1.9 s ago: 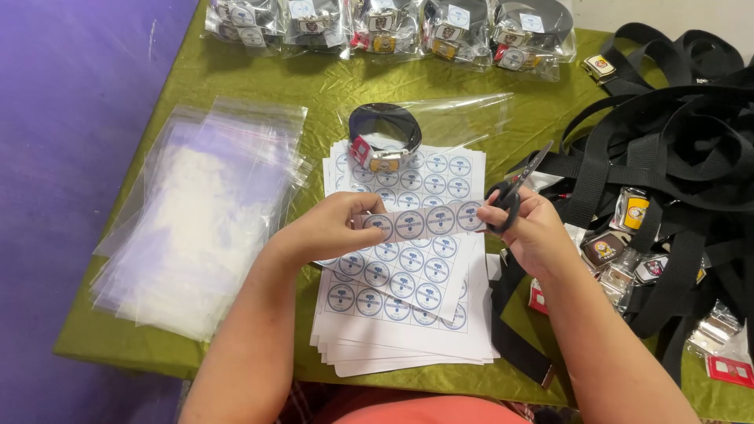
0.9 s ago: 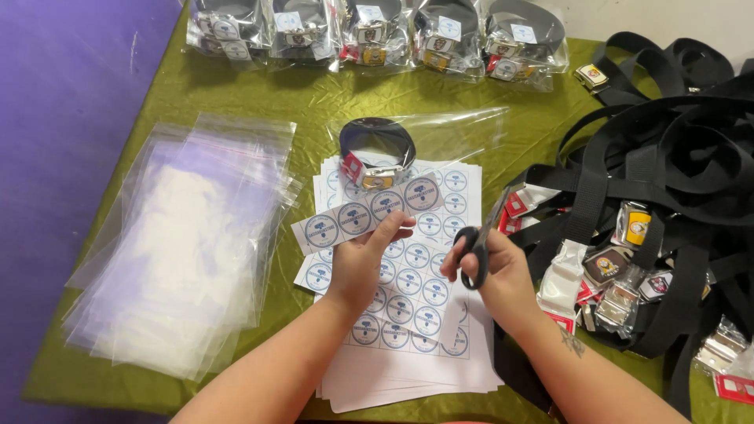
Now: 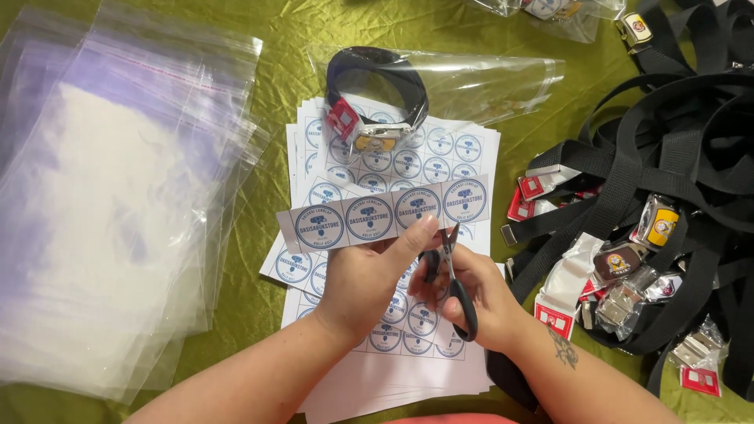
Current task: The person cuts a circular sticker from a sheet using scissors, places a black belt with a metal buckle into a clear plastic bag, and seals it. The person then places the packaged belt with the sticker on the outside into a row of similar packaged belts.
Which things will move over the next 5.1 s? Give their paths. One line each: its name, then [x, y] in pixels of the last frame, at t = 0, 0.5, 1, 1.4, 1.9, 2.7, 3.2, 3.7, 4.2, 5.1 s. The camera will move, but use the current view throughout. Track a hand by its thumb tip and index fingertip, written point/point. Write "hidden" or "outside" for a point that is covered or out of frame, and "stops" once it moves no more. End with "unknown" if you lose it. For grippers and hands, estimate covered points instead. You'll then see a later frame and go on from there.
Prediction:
black-handled scissors: [451, 278] [452, 276] [454, 275] [454, 275] [452, 273] [448, 270] [448, 267] [450, 266] [450, 266] [440, 238]
strip of round blue stickers: [386, 216] [392, 218] [394, 220] [394, 220] [390, 220] [388, 222] [388, 221] [391, 226] [392, 226] [326, 171]
single round blue sticker: hidden hidden hidden hidden hidden [473, 207] [474, 207] [478, 212] [478, 211] [406, 145]
left hand: [429, 225]/[436, 233] [438, 229]/[421, 276] [440, 233]/[431, 269] [443, 233]/[437, 272] [437, 232]/[439, 239] [434, 233]/[437, 227] [435, 233]/[438, 225] [439, 236]/[435, 241] [440, 236]/[435, 251] [381, 171]/[377, 162]
right hand: [451, 306]/[418, 269] [451, 307]/[421, 275] [454, 307]/[423, 277] [455, 305]/[423, 276] [452, 304]/[431, 292] [440, 297]/[431, 298] [438, 294]/[432, 294] [440, 294]/[432, 294] [440, 290]/[435, 293] [449, 264]/[457, 235]

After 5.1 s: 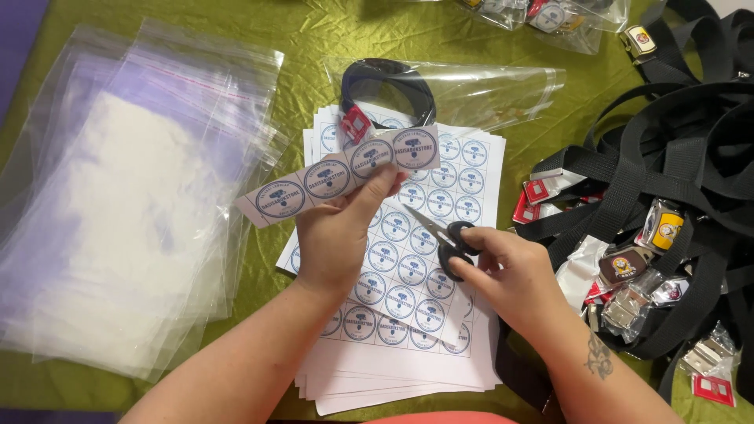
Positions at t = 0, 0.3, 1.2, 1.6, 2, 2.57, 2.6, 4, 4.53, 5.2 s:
black-handled scissors: [449, 240] [434, 261] stops
strip of round blue stickers: [342, 174] [395, 209] [421, 233] stops
single round blue sticker: [416, 148] [465, 209] [516, 135] [461, 173] [426, 175] [416, 177] [415, 177] [382, 184] stops
coiled black belt with yellow buckle: [386, 100] [386, 100] [383, 118] [380, 123] [382, 126] [383, 124] [383, 124] [389, 133] stops
clear plastic bag: [443, 98] [443, 98] [436, 119] [424, 139] [426, 142] [427, 143] [427, 144] [429, 156] stops
left hand: [392, 172]/[389, 164] [445, 204]/[439, 206] [346, 158]/[336, 111] [344, 165]/[341, 121] [362, 183]/[347, 114] [385, 193]/[402, 128] [388, 193]/[407, 133] [383, 196]/[391, 110] [373, 193]/[377, 113] [375, 191]/[378, 115]
right hand: [457, 265]/[465, 237] [480, 252]/[479, 220] [534, 143]/[519, 143] [474, 182]/[470, 173] [431, 191]/[431, 173] [422, 185]/[417, 168] [422, 184]/[416, 168] [401, 184]/[398, 172] [390, 185]/[390, 177] [395, 180]/[395, 174]

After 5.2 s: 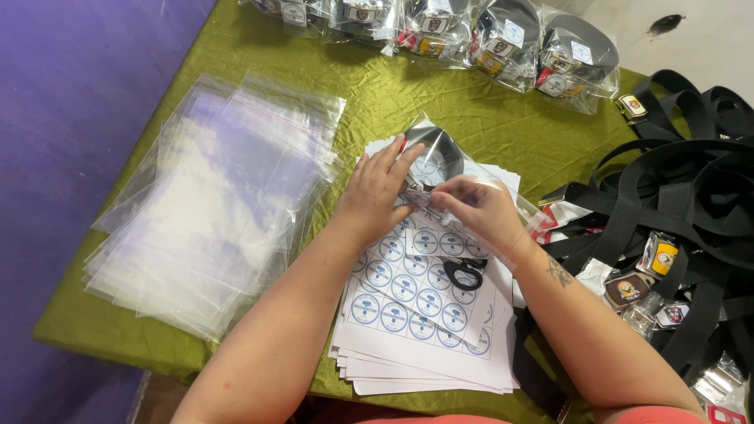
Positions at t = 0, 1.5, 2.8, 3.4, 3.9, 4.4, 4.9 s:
coiled black belt with yellow buckle: [430, 164] [416, 169] [440, 185] [459, 188] [457, 190] [452, 194] [455, 186]
clear plastic bag: [459, 184] [458, 156] [458, 143] [484, 145] [479, 156] [476, 148] [470, 168]
left hand: [413, 207]/[422, 146] [446, 124]/[431, 127] [388, 142]/[395, 148] [424, 145]/[421, 143] [425, 149]/[424, 148] [413, 143]/[412, 151] [417, 142]/[417, 146]
right hand: [431, 198]/[431, 194] [477, 214]/[471, 212] [511, 185]/[508, 168] [532, 169]/[526, 166] [527, 173]/[526, 167] [534, 170]/[522, 172] [539, 171]/[528, 171]

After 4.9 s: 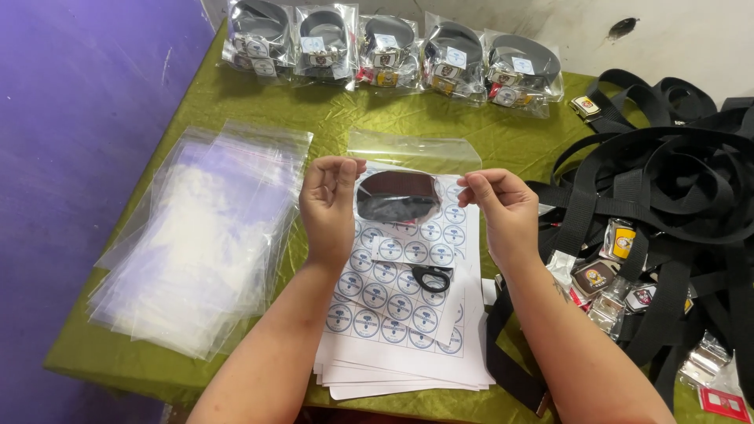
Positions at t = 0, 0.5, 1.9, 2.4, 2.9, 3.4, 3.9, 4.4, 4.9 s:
coiled black belt with yellow buckle: [397, 198] [395, 197] [393, 200] [394, 201] [393, 197] [414, 169] [404, 194] [405, 201] [427, 182]
clear plastic bag: [408, 180] [404, 191] [401, 194] [398, 199] [398, 197] [415, 165] [407, 189] [407, 198] [428, 182]
left hand: [350, 163]/[353, 167] [350, 163]/[354, 170] [351, 164]/[352, 173] [348, 165]/[354, 185] [379, 213]/[366, 183] [341, 165]/[380, 162] [374, 169]/[394, 177] [378, 173]/[393, 185] [401, 186]/[391, 184]
right hand: [475, 176]/[466, 178] [469, 180]/[463, 176] [472, 184]/[465, 177] [451, 190]/[446, 183] [441, 220]/[434, 187] [447, 195]/[446, 190] [477, 179]/[432, 186] [441, 195]/[424, 194] [461, 181]/[438, 179]

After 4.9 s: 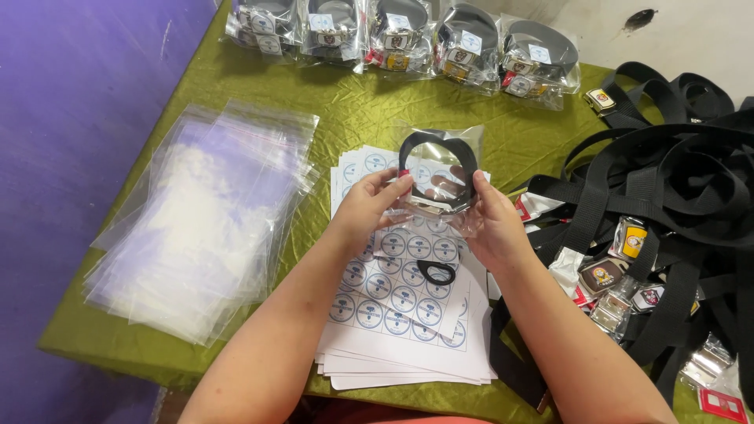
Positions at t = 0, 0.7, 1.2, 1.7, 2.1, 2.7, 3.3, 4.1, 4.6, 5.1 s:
coiled black belt with yellow buckle: [437, 172] [432, 171] [394, 100] outside outside outside outside stops
clear plastic bag: [438, 172] [434, 171] [395, 100] outside outside outside outside stops
left hand: [411, 174]/[399, 173] [419, 183]/[395, 168] [378, 108]/[348, 83] outside outside [300, 23]/outside outside [429, 221]/[425, 193] [411, 208]/[408, 190] [406, 215]/[408, 200]
right hand: [474, 172]/[448, 169] [454, 183]/[451, 173] [461, 183]/[457, 177] [460, 193]/[454, 185] [461, 193]/[454, 186] [459, 192]/[453, 184] [458, 192]/[451, 184] [456, 192]/[451, 183] [457, 194]/[452, 183] [630, 187]/[623, 182]

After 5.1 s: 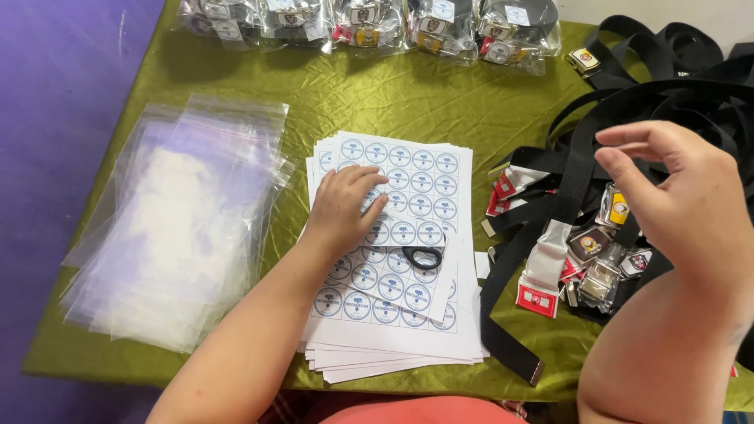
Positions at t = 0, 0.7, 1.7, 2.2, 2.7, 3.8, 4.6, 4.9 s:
loose black belt with red tag: [577, 177] [582, 171] [556, 94] [468, 121] [423, 118] [444, 180] [413, 174] [401, 152]
left hand: [385, 199]/[386, 183] [383, 197]/[385, 182] [403, 203]/[393, 155] [384, 192]/[384, 182] [366, 176]/[384, 157] [397, 199]/[389, 152] [358, 175]/[363, 140] [291, 148]/[301, 115]
right hand: [606, 153]/[599, 148] [648, 171]/[637, 171] [558, 122]/[555, 102] [479, 151]/[484, 118] [439, 178]/[427, 139] [476, 164]/[459, 146] [481, 167]/[462, 144] [510, 143]/[491, 130]

